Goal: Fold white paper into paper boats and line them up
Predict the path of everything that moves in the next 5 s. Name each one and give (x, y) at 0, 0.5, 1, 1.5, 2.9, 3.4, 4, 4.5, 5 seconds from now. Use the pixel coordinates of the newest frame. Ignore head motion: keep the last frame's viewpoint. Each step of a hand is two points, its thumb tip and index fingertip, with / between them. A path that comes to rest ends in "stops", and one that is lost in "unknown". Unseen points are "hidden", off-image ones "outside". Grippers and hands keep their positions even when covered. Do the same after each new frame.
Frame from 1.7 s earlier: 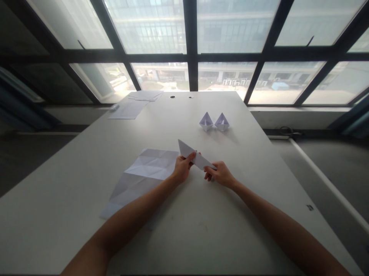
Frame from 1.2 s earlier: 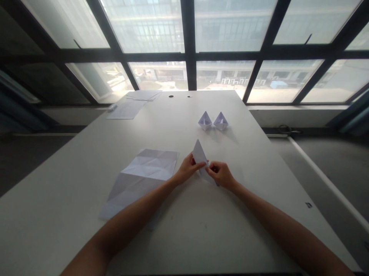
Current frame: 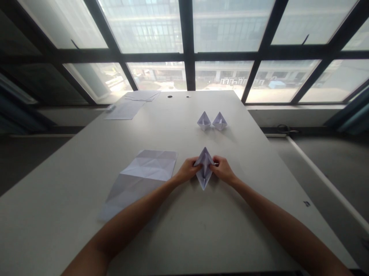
white paper boat: (205, 168) (206, 168) (206, 168) (207, 163) (236, 122) stops
creased white paper sheet: (139, 181) (139, 181) (139, 181) (139, 181) (139, 181) (147, 187) (209, 181) (210, 175) (213, 176)
left hand: (204, 165)/(204, 166) (201, 167)/(206, 164) (199, 168)/(207, 160) (199, 160)/(199, 150) (196, 161)/(200, 156) (161, 174)/(167, 164) (213, 178)/(212, 164) (198, 157)/(198, 147) (207, 169)/(208, 156)
right hand: (210, 165)/(213, 166) (213, 165)/(217, 167) (214, 164)/(214, 162) (216, 162)/(216, 162) (244, 122)/(244, 124) (253, 135)/(251, 137) (222, 155)/(217, 152) (212, 162)/(212, 152) (214, 161)/(212, 152)

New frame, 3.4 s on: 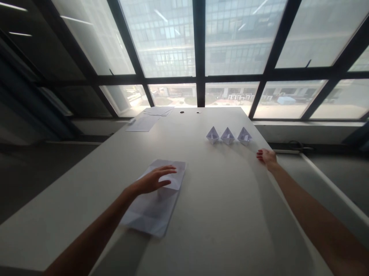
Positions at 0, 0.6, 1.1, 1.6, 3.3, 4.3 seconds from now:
creased white paper sheet: (159, 195) (216, 194) (218, 188) (220, 189) (215, 177) (216, 183)
left hand: (172, 182)/(178, 174) (220, 191)/(220, 176) (207, 169)/(207, 159) (215, 181)/(216, 168) (205, 172)/(207, 172) (215, 185)/(215, 170)
right hand: (261, 150)/(259, 151) (230, 168)/(225, 165) (220, 175)/(220, 165) (222, 173)/(220, 164) (225, 174)/(224, 174) (224, 175)/(221, 165)

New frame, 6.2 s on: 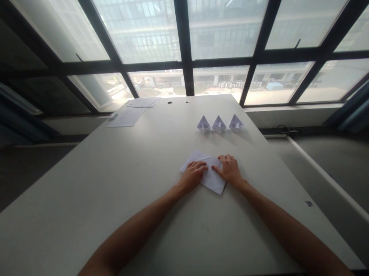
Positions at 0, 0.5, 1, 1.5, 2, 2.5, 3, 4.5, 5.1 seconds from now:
creased white paper sheet: (208, 172) (206, 174) (208, 171) (205, 160) (204, 160) (204, 161) (202, 164) (206, 169) (202, 168)
left hand: (204, 171)/(209, 170) (210, 182)/(213, 169) (199, 176)/(213, 173) (209, 178)/(207, 163) (204, 169)/(204, 161) (205, 172)/(198, 157) (207, 171)/(201, 154) (203, 172)/(203, 161) (197, 166)/(201, 159)
right hand: (214, 165)/(219, 159) (216, 166)/(209, 161) (214, 165)/(214, 166) (214, 166)/(214, 169) (210, 174)/(206, 165) (209, 171)/(208, 160) (202, 182)/(201, 163) (212, 170)/(211, 159) (210, 172)/(207, 161)

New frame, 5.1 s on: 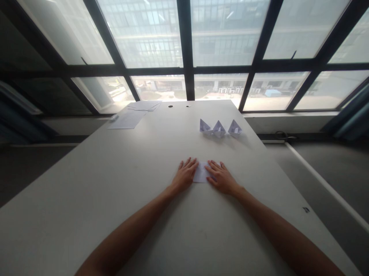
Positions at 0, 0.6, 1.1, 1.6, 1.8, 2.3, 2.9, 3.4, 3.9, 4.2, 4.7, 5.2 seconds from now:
creased white paper sheet: (201, 172) (202, 172) (202, 175) (210, 171) (210, 173) (205, 175) (207, 175) (208, 174) (205, 177) (206, 177) (208, 178) (204, 178)
left hand: (196, 170)/(200, 163) (196, 165)/(198, 161) (186, 159)/(189, 154) (206, 180)/(208, 167) (205, 180)/(209, 169) (204, 177)/(206, 166) (204, 177)/(205, 166) (204, 177)/(205, 167) (203, 175)/(205, 165) (205, 178)/(206, 165) (205, 178)/(207, 166) (204, 177)/(205, 164)
right hand: (209, 177)/(206, 165) (205, 183)/(205, 167) (210, 169)/(210, 174) (220, 163)/(220, 158) (222, 166)/(221, 156) (207, 178)/(204, 166) (217, 168)/(218, 158) (218, 166)/(216, 154) (208, 176)/(204, 176) (209, 175)/(208, 163) (222, 164)/(221, 155) (203, 180)/(202, 166)

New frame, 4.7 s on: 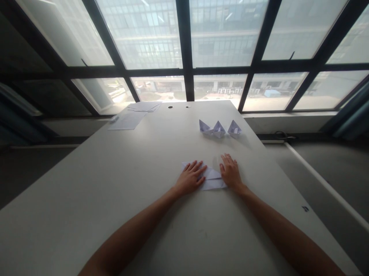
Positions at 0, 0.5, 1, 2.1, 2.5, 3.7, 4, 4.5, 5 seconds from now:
creased white paper sheet: (208, 178) (205, 178) (206, 177) (204, 177) (201, 176) (206, 176) (206, 175) (201, 176) (201, 176)
left hand: (205, 178)/(207, 167) (204, 177)/(205, 164) (204, 177)/(205, 164) (204, 176)/(204, 163) (196, 169)/(194, 159) (206, 179)/(208, 166) (206, 178)/(209, 169) (204, 177)/(204, 165) (205, 179)/(204, 165)
right hand: (222, 164)/(221, 156) (203, 180)/(202, 166) (213, 173)/(211, 162) (206, 177)/(203, 166) (207, 177)/(204, 166) (211, 175)/(206, 164) (211, 175)/(206, 165) (206, 175)/(203, 168) (209, 170)/(211, 159)

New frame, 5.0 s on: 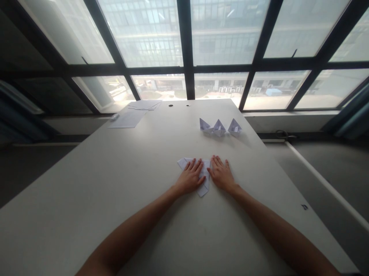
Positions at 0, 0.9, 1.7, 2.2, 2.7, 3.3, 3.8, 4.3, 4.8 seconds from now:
creased white paper sheet: (201, 174) (199, 174) (205, 170) stops
left hand: (205, 177)/(204, 164) (190, 166)/(193, 157) (206, 182)/(209, 173) (199, 170)/(205, 165) (204, 179)/(202, 162) (198, 172)/(196, 158) (203, 177)/(207, 167) (205, 180)/(207, 164) (206, 180)/(207, 166)
right hand: (209, 168)/(211, 157) (208, 175)/(202, 166) (206, 177)/(205, 170) (214, 169)/(210, 165) (206, 175)/(207, 163) (208, 174)/(210, 162) (209, 173)/(210, 161) (207, 178)/(205, 163) (206, 177)/(204, 164)

